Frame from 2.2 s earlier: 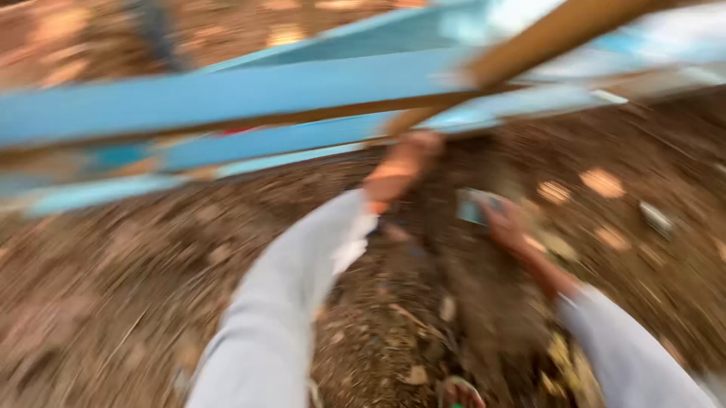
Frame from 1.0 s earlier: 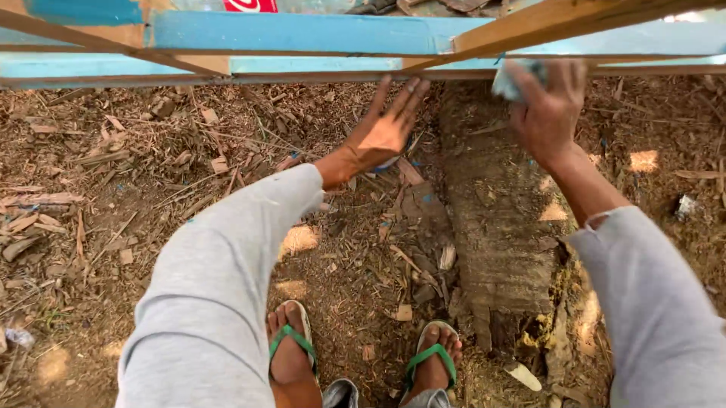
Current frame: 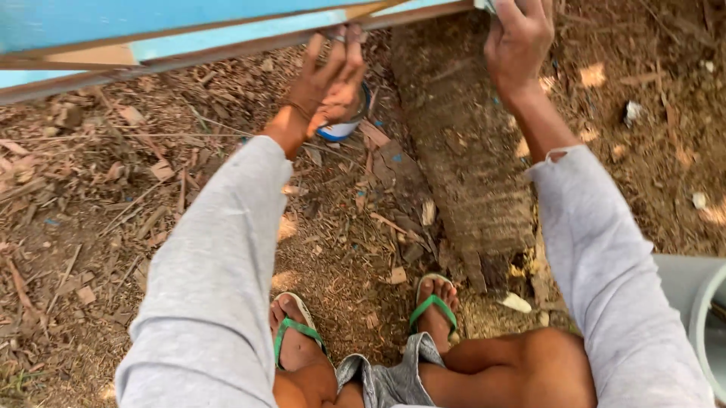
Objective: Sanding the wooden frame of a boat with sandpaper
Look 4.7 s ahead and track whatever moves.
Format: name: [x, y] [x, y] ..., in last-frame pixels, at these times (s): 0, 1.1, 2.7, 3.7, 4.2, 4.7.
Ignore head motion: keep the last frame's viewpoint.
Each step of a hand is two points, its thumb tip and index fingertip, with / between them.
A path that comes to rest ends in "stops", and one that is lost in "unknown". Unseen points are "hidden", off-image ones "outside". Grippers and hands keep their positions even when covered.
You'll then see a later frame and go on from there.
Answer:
small piece of blue-grey sandpaper: [485, 5] [456, 9] outside outside outside outside
left hand: [324, 60]/[361, 47] [362, 82]/[356, 55] [432, 68]/[453, 62] outside unknown
right hand: [505, 12]/outside [457, 10]/outside outside [501, 15]/outside [491, 4]/outside [503, 7]/outside

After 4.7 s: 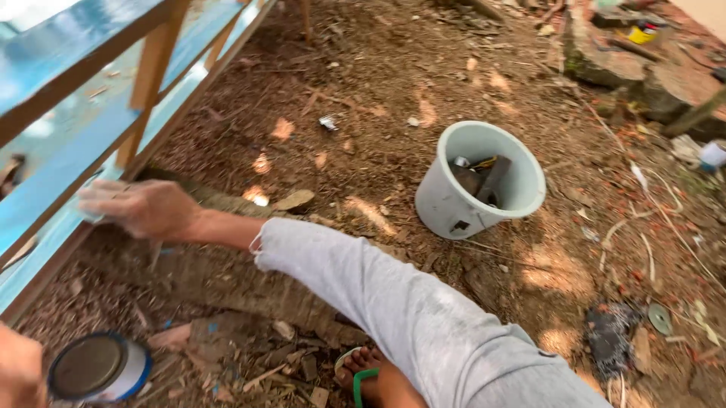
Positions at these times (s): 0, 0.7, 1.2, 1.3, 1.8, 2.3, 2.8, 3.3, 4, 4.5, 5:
small piece of blue-grey sandpaper: [93, 202] [76, 216] [73, 218] [77, 219] [68, 222] [63, 225] [66, 220] [79, 211] stops
left hand: [3, 378]/[3, 376] outside outside/[6, 381] outside outside outside outside outside [160, 406]/[178, 374] [252, 401]/[236, 407] [268, 402]/[251, 406]
right hand: [121, 199]/[72, 204] [112, 222]/[60, 218] [80, 225]/[60, 218] [76, 222]/[59, 215] [77, 222]/[50, 220] [79, 217]/[47, 222] [79, 221]/[54, 216] [100, 204]/[69, 211] [101, 208]/[67, 198] stops

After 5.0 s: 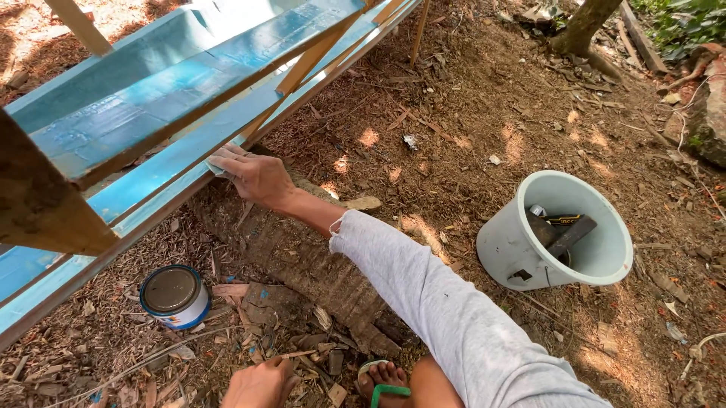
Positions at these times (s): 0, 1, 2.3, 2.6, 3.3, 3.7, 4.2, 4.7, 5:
small piece of blue-grey sandpaper: [217, 168] [211, 176] [210, 172] [187, 186] hidden hidden hidden hidden hidden
left hand: [301, 381]/[285, 379] [217, 270]/[169, 243] [159, 257]/[146, 235] [123, 277]/[107, 274] [121, 270]/[99, 265] [145, 275]/[118, 261] [118, 261]/[108, 270] [116, 252]/[101, 263] [116, 268]/[102, 259]
right hand: [228, 171]/[209, 155] [206, 174]/[203, 167] [210, 171]/[198, 161] [187, 182]/[177, 186] [143, 239]/[94, 239] [148, 235]/[117, 233] [161, 240]/[122, 230] [146, 242]/[118, 234] [158, 243]/[111, 236]

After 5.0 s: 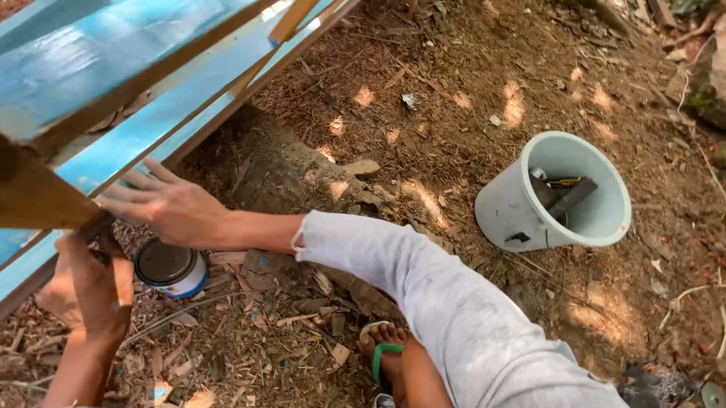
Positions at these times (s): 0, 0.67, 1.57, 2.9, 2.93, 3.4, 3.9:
left hand: [112, 236]/[96, 227] [101, 248]/[71, 225] [93, 236]/[75, 234] unknown
right hand: [155, 210]/[103, 202] [123, 204]/[91, 205] [158, 193]/[109, 197] unknown

